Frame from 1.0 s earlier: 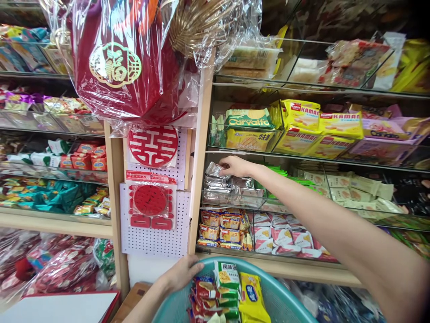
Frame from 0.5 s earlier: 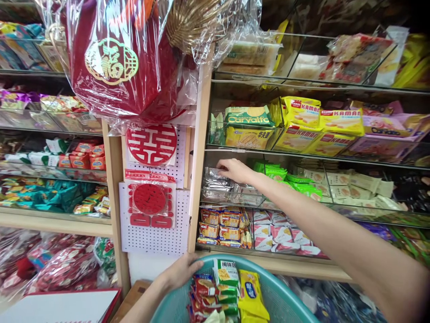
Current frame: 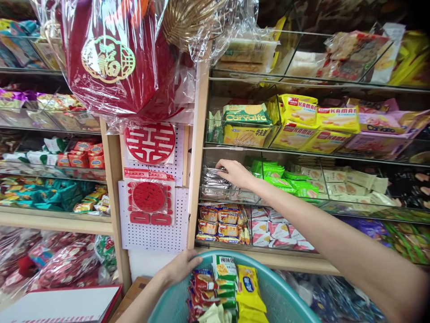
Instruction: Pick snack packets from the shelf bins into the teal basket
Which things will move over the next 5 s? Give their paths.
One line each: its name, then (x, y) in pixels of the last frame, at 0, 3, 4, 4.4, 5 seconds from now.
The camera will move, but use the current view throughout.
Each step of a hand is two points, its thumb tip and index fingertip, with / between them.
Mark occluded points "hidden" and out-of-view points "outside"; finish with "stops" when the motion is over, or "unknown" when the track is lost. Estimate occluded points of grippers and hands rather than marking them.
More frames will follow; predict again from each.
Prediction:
teal plastic basket: (233, 296) (226, 316) (232, 301) (234, 303) outside
small stack of silver foil packets: hidden hidden (214, 173) (217, 169) (293, 297)

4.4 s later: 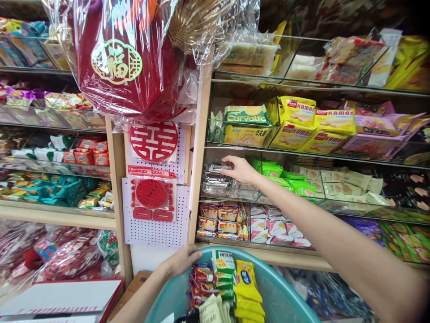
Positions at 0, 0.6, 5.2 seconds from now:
teal plastic basket: (232, 294) outside (233, 322)
small stack of silver foil packets: (218, 168) (287, 286) hidden
right hand: (221, 171)/(221, 162) (290, 279)/(273, 272) unknown

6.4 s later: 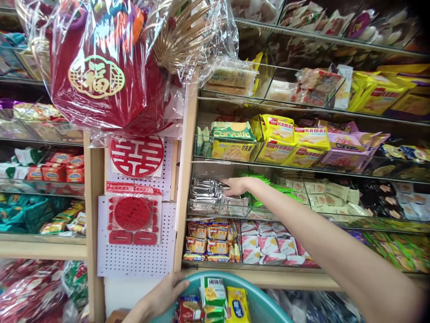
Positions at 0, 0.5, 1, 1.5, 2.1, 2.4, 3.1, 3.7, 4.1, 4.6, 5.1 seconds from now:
teal plastic basket: (216, 307) (218, 310) (219, 314) (220, 314) (220, 315) outside outside outside outside outside outside
thick bunch of silver foil packets: (227, 189) (228, 189) (227, 190) (226, 189) (225, 181) (225, 183) (268, 298) outside outside outside outside
right hand: (225, 196)/(218, 181) (226, 198)/(220, 178) (227, 198)/(220, 181) (226, 197)/(221, 180) (225, 185)/(219, 170) (227, 189)/(217, 174) (273, 313)/(267, 258) outside unknown

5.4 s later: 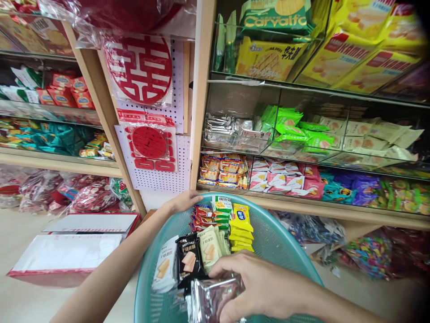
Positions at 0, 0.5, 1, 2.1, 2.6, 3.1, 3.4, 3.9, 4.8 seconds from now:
teal plastic basket: (227, 269) (230, 271) (232, 271) (232, 271) (228, 256) (225, 245) (224, 242) (226, 267) (228, 278)
thick bunch of silver foil packets: (217, 299) (222, 297) (216, 301) (213, 302) (210, 285) (210, 292) (210, 296) (210, 304) (196, 321)
right hand: outside/(212, 284) outside/(211, 274) (228, 322)/(202, 272) outside/(198, 268) (208, 299)/(197, 271) unknown

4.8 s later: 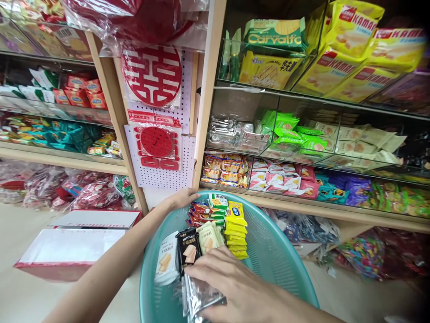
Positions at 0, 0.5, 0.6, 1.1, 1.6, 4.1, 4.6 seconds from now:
teal plastic basket: (228, 267) (229, 269) (230, 269) (230, 269) (230, 270) (223, 231) (224, 229)
thick bunch of silver foil packets: (203, 296) (189, 304) (187, 305) (188, 307) (209, 297) hidden hidden
right hand: outside/(185, 275) outside/(171, 288) outside/(169, 288) outside/(172, 287) (212, 313)/(196, 272) unknown

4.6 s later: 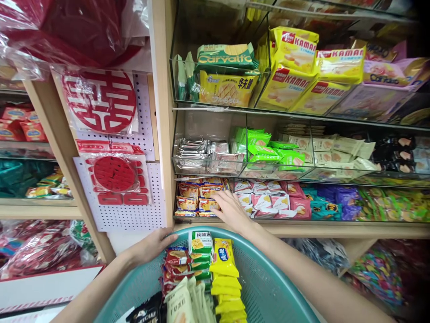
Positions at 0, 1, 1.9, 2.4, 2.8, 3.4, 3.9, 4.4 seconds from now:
teal plastic basket: (207, 292) outside outside outside outside (203, 320) (206, 309) (208, 306)
orange and blue snack packet: (222, 196) (226, 207) outside outside outside outside stops
right hand: (213, 209)/(210, 199) (224, 213)/(223, 206) outside outside outside outside (220, 201)/(218, 197) (216, 198)/(212, 191)

